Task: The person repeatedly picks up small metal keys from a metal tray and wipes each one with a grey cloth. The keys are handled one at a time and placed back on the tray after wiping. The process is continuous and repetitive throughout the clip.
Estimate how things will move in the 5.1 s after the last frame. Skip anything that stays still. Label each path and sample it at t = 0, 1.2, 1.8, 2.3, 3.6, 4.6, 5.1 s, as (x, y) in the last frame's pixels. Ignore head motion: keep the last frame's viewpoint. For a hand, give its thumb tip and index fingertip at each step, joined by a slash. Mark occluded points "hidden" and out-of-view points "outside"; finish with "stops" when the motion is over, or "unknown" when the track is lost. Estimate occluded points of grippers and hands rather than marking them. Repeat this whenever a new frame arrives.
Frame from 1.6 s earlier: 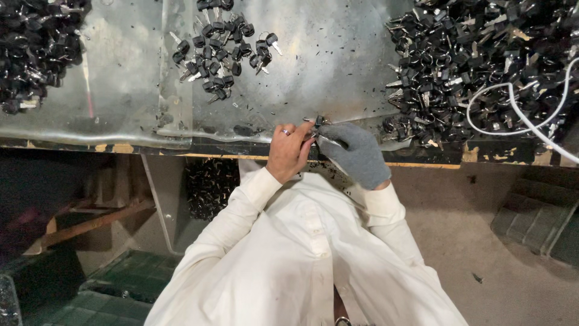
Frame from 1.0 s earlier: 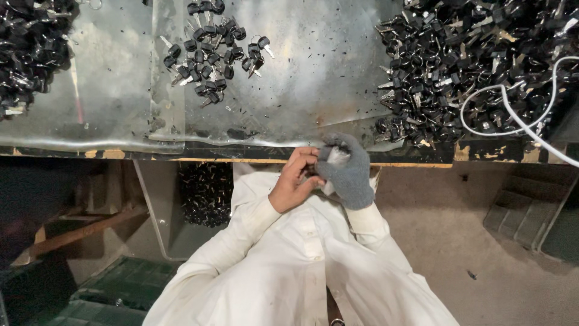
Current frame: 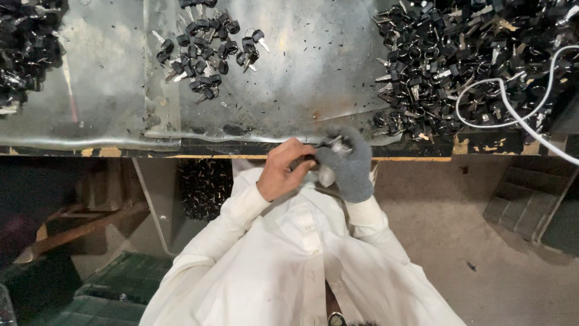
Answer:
pair of black-headed keys on a ring: (317, 152) (323, 114) (327, 111) (324, 105) (318, 114) (314, 116) (310, 126)
small knife with a wrapped handle: (337, 149) (333, 132) (327, 134) (316, 132) (320, 146) (311, 144) (346, 138)
left hand: (309, 164)/(312, 152) (311, 126)/(314, 121) (312, 124)/(316, 116) (304, 122)/(314, 107) (304, 129)/(303, 101) (304, 141)/(305, 118) (303, 134)/(304, 109)
right hand: (322, 149)/(334, 127) (324, 132)/(332, 119) (320, 133)/(321, 122) (315, 128)/(314, 116) (318, 146)/(322, 131) (310, 145)/(308, 131) (338, 138)/(340, 107)

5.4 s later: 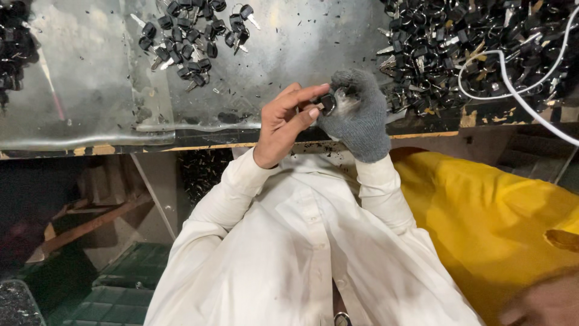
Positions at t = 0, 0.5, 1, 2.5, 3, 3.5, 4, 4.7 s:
small knife with a wrapped handle: (346, 100) (354, 102) (357, 108) (356, 110) (355, 106) (335, 107) stops
pair of black-headed keys on a ring: hidden hidden hidden hidden (334, 102) (321, 86) (324, 86) (315, 76)
left hand: (315, 114)/(322, 89) (327, 119)/(328, 106) (317, 116)/(314, 112) unknown
right hand: (318, 113)/(342, 77) (330, 104)/(347, 72) (334, 105)/(348, 85) (338, 112)/(357, 92) (343, 109)/(355, 85) (330, 109)/(337, 92) (329, 107)/(336, 91) (331, 109)/(332, 89)

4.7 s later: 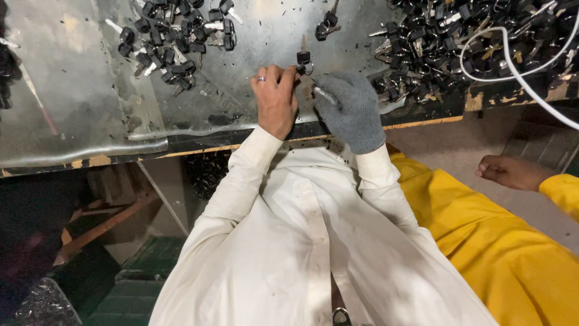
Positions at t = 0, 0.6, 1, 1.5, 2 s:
small knife with a wrapped handle: (326, 96) (326, 99) (342, 86) (321, 93) (323, 91)
pair of black-headed keys on a ring: (303, 63) (308, 76) (317, 72) (304, 68) (303, 67)
left hand: (294, 84)/(295, 65) (305, 104)/(293, 68) (305, 78)/(315, 65) (299, 85)/(298, 81) (298, 82)/(295, 76)
right hand: (320, 100)/(318, 79) (317, 100)/(315, 85) (336, 89)/(334, 79) (314, 93)/(317, 75) (312, 90)/(314, 74)

